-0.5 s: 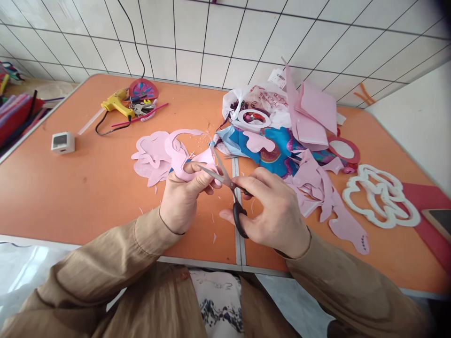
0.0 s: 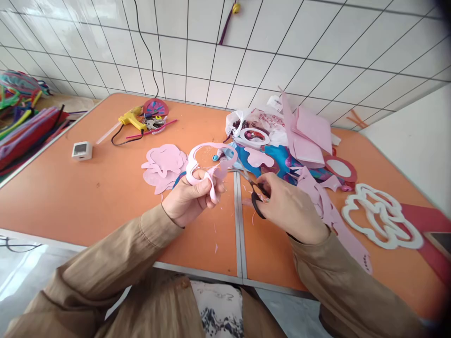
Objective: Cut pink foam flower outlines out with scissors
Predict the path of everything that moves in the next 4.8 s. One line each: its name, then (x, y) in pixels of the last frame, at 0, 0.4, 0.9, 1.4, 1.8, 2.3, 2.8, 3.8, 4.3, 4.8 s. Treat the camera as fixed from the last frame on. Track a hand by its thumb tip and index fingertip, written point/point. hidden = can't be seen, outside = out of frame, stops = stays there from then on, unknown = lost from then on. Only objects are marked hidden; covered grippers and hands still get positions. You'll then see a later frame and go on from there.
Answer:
black-handled scissors: (252, 184) (246, 194) stops
pink foam flower outline: (210, 167) (212, 167) (228, 179) (227, 180) (248, 152) (244, 157) stops
left hand: (215, 182)/(208, 191) (208, 187)/(201, 197) (225, 207)/(211, 209) (228, 208)/(214, 207) (212, 146)/(230, 170) (225, 161)/(219, 165) (227, 160)/(222, 163) (229, 160)/(226, 162) (231, 176)/(230, 164) (231, 170)/(231, 166)
right hand: (247, 196)/(256, 187) (244, 211)/(249, 197) (253, 179)/(244, 183) (237, 162)/(240, 177) (263, 133)/(259, 149) (263, 132)/(257, 147) (262, 133)/(257, 149) (260, 132)/(257, 149) (259, 133)/(257, 149) (264, 133)/(258, 148)

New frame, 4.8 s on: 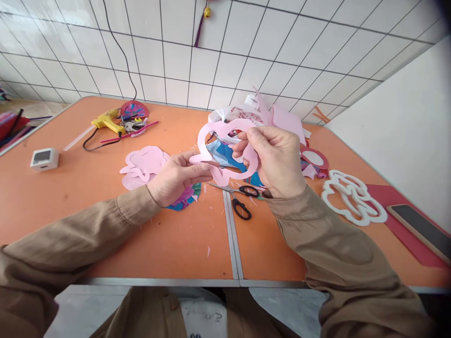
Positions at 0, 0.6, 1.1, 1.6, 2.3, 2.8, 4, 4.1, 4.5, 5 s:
pink foam flower outline: (226, 151) (219, 154) (219, 153) (220, 154) (212, 173) (224, 198) (222, 197) (222, 197) (218, 196) (212, 193)
left hand: (215, 165)/(216, 161) (228, 183)/(220, 189) (221, 171)/(217, 180) (217, 167)/(212, 181) (221, 176)/(212, 188) (229, 198)/(221, 200) (227, 181)/(216, 190) (226, 181)/(216, 188) (225, 177)/(212, 185) (224, 174)/(208, 184)
right hand: (243, 123)/(240, 140) (237, 129)/(232, 145) (239, 128)/(235, 143) (239, 126)/(234, 143) (235, 138)/(230, 133) (212, 168)/(199, 163) (213, 168)/(204, 169) (213, 168)/(205, 170) (210, 168)/(204, 169) (210, 173)/(203, 169)

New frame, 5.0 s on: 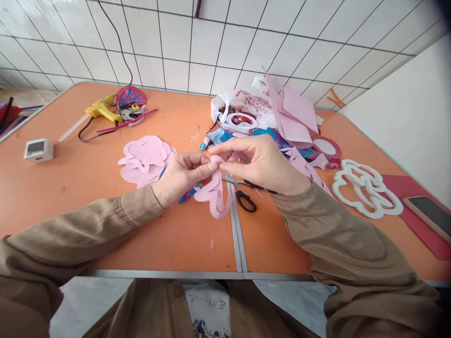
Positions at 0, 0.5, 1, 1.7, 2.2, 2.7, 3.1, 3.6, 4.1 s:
black-handled scissors: (237, 184) (237, 184) (237, 184) (237, 184) (237, 184) (236, 184) (261, 168) (254, 198) (237, 206)
pink foam flower outline: (215, 186) (218, 187) (220, 185) (222, 185) (210, 176) (203, 187) stops
left hand: (229, 164)/(211, 175) (228, 171)/(211, 172) (233, 179)/(215, 176) (227, 173)/(218, 179) (214, 164)/(203, 173) (207, 172)/(201, 187) (204, 172)/(202, 188) (200, 172)/(197, 190) (205, 174)/(199, 192)
right hand: (212, 164)/(205, 159) (215, 157)/(211, 158) (211, 159)/(223, 167) (211, 157)/(227, 165) (246, 153)/(246, 155) (246, 197)/(238, 182) (268, 186)/(262, 168) (249, 215)/(236, 192) (233, 221)/(223, 206)

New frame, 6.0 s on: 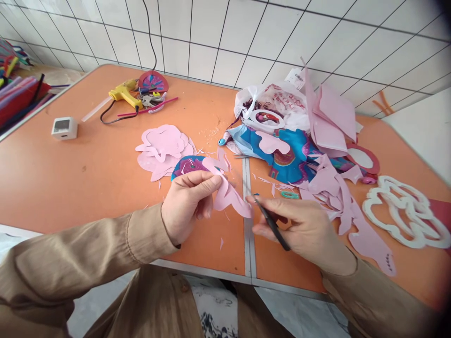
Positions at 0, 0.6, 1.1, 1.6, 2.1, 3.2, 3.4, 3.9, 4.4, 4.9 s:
black-handled scissors: (266, 215) (273, 162) (262, 179) (259, 185) stops
pink foam flower outline: (226, 185) (224, 182) (228, 193) (245, 196) (268, 161) (264, 149) (263, 149) (265, 149) (261, 144) (262, 152)
left hand: (230, 176)/(221, 194) (226, 169)/(214, 189) (232, 181)/(220, 191) (259, 192)/(248, 198) (298, 136)/(264, 169) (276, 135)/(261, 153) (280, 136)/(261, 156) (279, 126)/(262, 151) (274, 126)/(259, 147) (278, 123)/(257, 147)
right hand: (251, 217)/(246, 200) (260, 175)/(266, 160) (260, 192)/(271, 185) (279, 162)/(268, 155) (283, 132)/(298, 148) (299, 114)/(298, 135) (301, 115)/(296, 135) (298, 115)/(300, 136) (292, 120)/(293, 138) (294, 117)/(294, 137)

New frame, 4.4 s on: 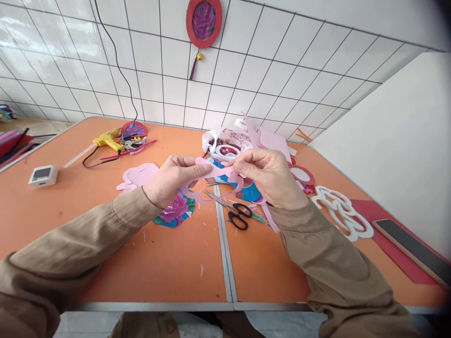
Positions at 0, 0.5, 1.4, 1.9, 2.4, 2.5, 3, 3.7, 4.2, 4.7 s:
pink foam flower outline: (214, 178) (215, 183) (215, 183) (218, 180) (215, 180) (215, 179) (216, 180) (212, 186) (193, 197) (197, 206)
left hand: (217, 167)/(213, 180) (218, 165)/(212, 180) (207, 145)/(210, 178) (216, 165)/(211, 179) (212, 166)/(208, 181) (211, 165)/(208, 180) (211, 167)/(208, 182) (207, 170)/(202, 184) (195, 189)/(191, 205) (206, 201)/(202, 215)
right hand: (227, 163)/(233, 172) (228, 161)/(234, 172) (230, 160)/(235, 170) (233, 157)/(239, 168) (232, 159)/(235, 168) (231, 159)/(235, 168) (229, 160)/(234, 170) (237, 151)/(230, 163) (244, 197)/(236, 196) (198, 198)/(194, 205)

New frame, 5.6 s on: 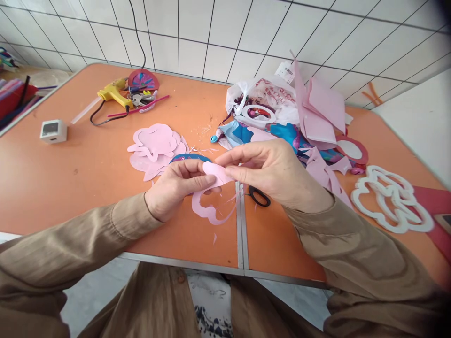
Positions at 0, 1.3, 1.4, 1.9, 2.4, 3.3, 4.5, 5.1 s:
pink foam flower outline: (215, 190) (221, 197) (221, 198) (220, 200) (220, 204) (217, 176) (215, 166) (208, 171)
left hand: (224, 180)/(216, 180) (223, 193)/(225, 177) (225, 194)/(226, 183) (222, 198)/(227, 180) (224, 203)/(220, 200) (199, 203)/(215, 211) (227, 191)/(221, 191) (223, 193)/(211, 194)
right hand: (216, 168)/(214, 169) (215, 188)/(222, 180) (214, 190)/(221, 181) (212, 194)/(219, 184) (210, 198)/(220, 190) (217, 179)/(218, 203) (206, 177)/(221, 186) (204, 174)/(226, 187)

